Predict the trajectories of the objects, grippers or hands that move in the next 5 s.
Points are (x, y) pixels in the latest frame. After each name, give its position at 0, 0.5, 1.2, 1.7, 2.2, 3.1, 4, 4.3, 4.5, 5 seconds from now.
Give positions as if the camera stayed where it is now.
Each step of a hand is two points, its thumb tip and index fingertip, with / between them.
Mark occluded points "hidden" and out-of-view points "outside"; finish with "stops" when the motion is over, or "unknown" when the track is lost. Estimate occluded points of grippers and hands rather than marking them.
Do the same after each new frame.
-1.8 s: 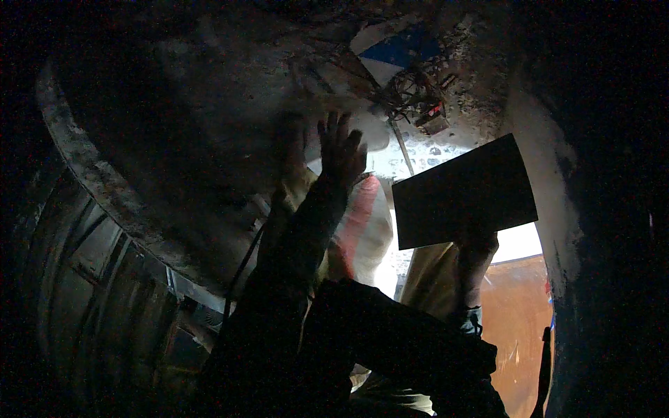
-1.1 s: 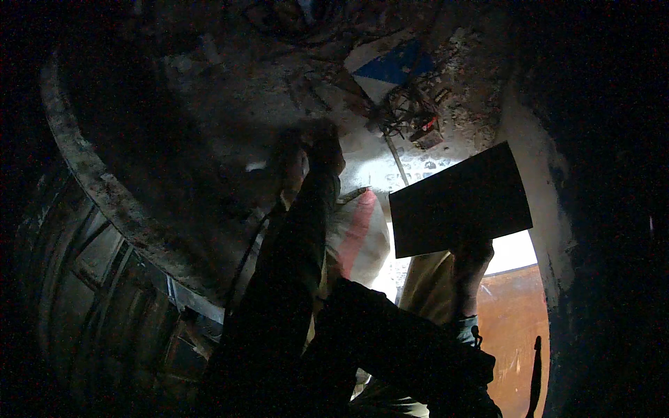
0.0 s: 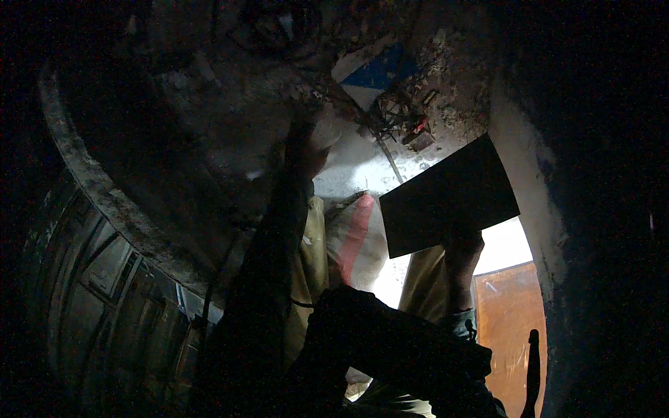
grey rectangular sheet: (451, 198) (451, 196) (452, 192) (542, 244) hidden (495, 393) (352, 373) (382, 353) (396, 363) (401, 345)
clear plastic scrap: (322, 127) (362, 109) (296, 179) (219, 251) (229, 369) (342, 364) (338, 349) (340, 349) (351, 345) hidden
blue and white card scrap: (373, 71) (375, 65) (301, 113) (187, 194) (194, 363) (334, 360) (335, 340) (335, 338) (344, 334) (327, 334)
left hand: (330, 147)/(314, 119) (354, 111)/(349, 82) (286, 174)/(275, 153) (216, 263)/(199, 246) (243, 361)/(228, 360) (343, 363)/(335, 352) (336, 343)/(333, 344) (341, 344)/(332, 342) (349, 341)/(340, 340) (329, 342)/(319, 341)
right hand: (450, 234)/(455, 216) (451, 225)/(456, 214) (449, 228)/(451, 217) (525, 297)/(530, 284) unknown

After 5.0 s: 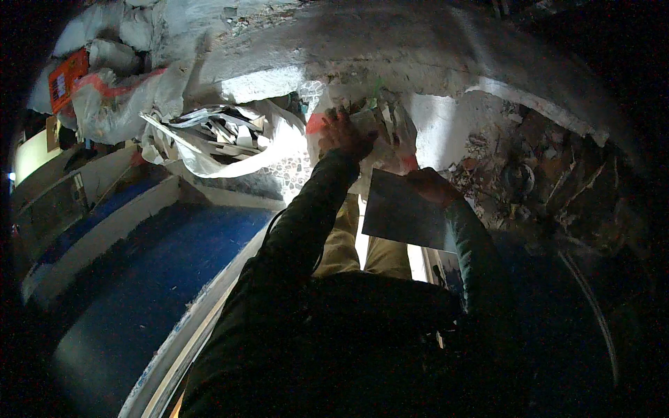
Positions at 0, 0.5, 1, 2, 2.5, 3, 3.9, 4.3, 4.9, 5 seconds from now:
grey rectangular sheet: (410, 212) (421, 210) (404, 144) (390, 173) (362, 172) (407, 167) (350, 140) (379, 178) (392, 181) (401, 172)
blue and white card scrap: (359, 123) (327, 136) hidden hidden hidden hidden hidden hidden hidden hidden
white woven sack with red stripe: (371, 144) (371, 144) (362, 150) (375, 158) (370, 155) (370, 157) (377, 145) (365, 150) (362, 156) (358, 155)
left hand: (374, 134)/(338, 107) (300, 128)/(294, 129) (330, 155)/(326, 138) (330, 134)/(318, 126) (301, 155)/(303, 149) (319, 118)/(311, 102) (340, 101)/(341, 100) (350, 104)/(357, 86) (359, 105)/(359, 98) (365, 96)/(364, 90)
right hand: (409, 186)/(406, 185) (429, 186)/(430, 183) (418, 130)/(422, 119) (385, 155)/(392, 146) (362, 151)/(364, 145) (410, 147)/(415, 135) (326, 147)/(326, 139) (386, 178)/(384, 171) (399, 161)/(405, 158) (411, 148)/(418, 146)

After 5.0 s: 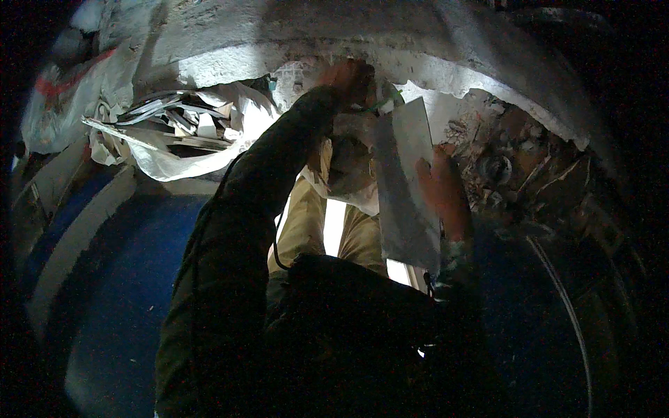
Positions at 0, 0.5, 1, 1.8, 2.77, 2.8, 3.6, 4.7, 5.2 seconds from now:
grey rectangular sheet: (408, 183) (374, 179) (363, 136) (417, 191) (430, 213) (430, 213) (452, 257) (408, 210) (424, 221)
white woven sack with red stripe: (351, 152) (347, 145) (364, 142) (362, 148) (340, 127) (338, 126) (362, 138) (393, 134) (393, 134)
left hand: (367, 85)/(366, 78) (345, 71)/(348, 67) (368, 81)/(383, 72) (383, 101)/(384, 89) (350, 169)/(345, 164) (345, 167)/(340, 164) (400, 123)/(399, 108) (480, 80)/(486, 65) (395, 166)/(395, 155)
right hand: (422, 159)/(427, 155) (374, 161)/(378, 143) (347, 149)/(342, 125) (422, 172)/(429, 169) (445, 209)/(451, 202) (444, 208)/(450, 201) (463, 267)/(463, 263) (397, 217)/(402, 216) (420, 234)/(424, 231)

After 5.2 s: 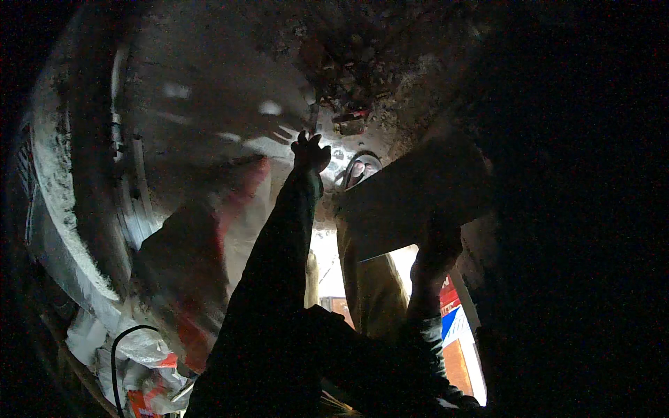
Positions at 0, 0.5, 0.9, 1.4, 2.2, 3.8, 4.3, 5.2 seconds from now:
grey rectangular sheet: (416, 199) (416, 190) (422, 189) (418, 187) (367, 204) (416, 181) (411, 179) (404, 151)
thin dark stick: (314, 123) (291, 168) (285, 124) (313, 116) (299, 159) hidden (269, 135) (211, 233)
bent grey strapping band: hidden hidden hidden hidden hidden hidden (269, 124) (251, 213)
left hand: (330, 153)/(318, 141) (293, 167)/(289, 157) (281, 116)/(285, 122) (310, 113)/(293, 107) (328, 175)/(327, 160) (330, 53)/(324, 38) (261, 104)/(256, 95) (258, 221)/(246, 211)
right hand: (431, 226)/(435, 213) (430, 217)/(438, 207) (432, 216)/(435, 205) (433, 215)/(437, 205) (401, 225)/(399, 206) (438, 217)/(441, 207) (433, 211)/(442, 194) (410, 153)/(415, 149)

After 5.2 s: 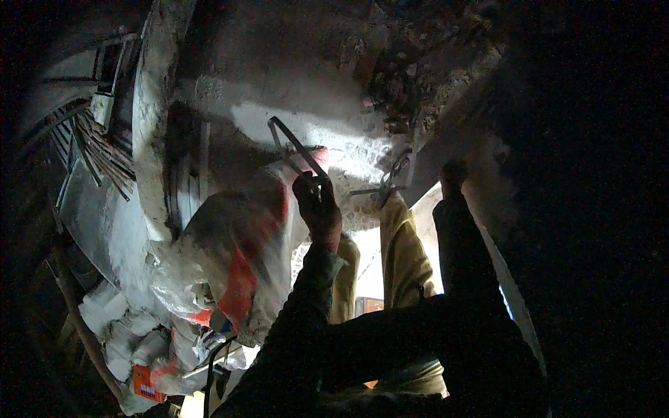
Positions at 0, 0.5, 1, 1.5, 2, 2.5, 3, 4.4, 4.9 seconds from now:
thin dark stick: (296, 170) (240, 267) (204, 344) hidden hidden hidden hidden hidden hidden
bent grey strapping band: (319, 176) (325, 206) (331, 334) outside hidden hidden hidden hidden hidden
left hand: (323, 183)/(316, 174) (331, 209)/(320, 204) (333, 302)/(316, 287) (228, 278)/(229, 262) outside/(224, 374) unknown
right hand: (444, 158)/(449, 154) (432, 217)/(401, 201) (367, 385)/(358, 367) outside unknown

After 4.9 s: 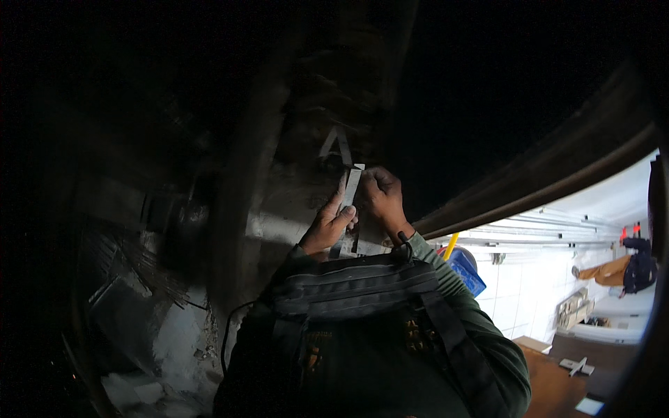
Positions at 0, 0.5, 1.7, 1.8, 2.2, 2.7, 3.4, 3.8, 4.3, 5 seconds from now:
bent grey strapping band: (352, 180) (345, 159) (299, 146) (290, 140) (277, 141) (274, 150) (300, 148) (296, 148) (293, 151) (306, 143)
left hand: (353, 207)/(347, 176) (347, 185)/(335, 157) (308, 146)/(298, 140) (304, 139)/(292, 134) (268, 130)/(266, 121) (258, 128)/(253, 121) (286, 122)/(293, 111) (273, 129)/(284, 119) (269, 137)/(276, 132) (299, 151)/(299, 130)
right hand: (365, 178)/(361, 180) (359, 161)/(354, 165) (324, 162)/(312, 144) (317, 163)/(303, 143) (302, 163)/(298, 134) (301, 170)/(294, 152) (306, 158)/(310, 165) (309, 161)/(312, 165) (310, 163)/(309, 160) (320, 144)/(319, 155)

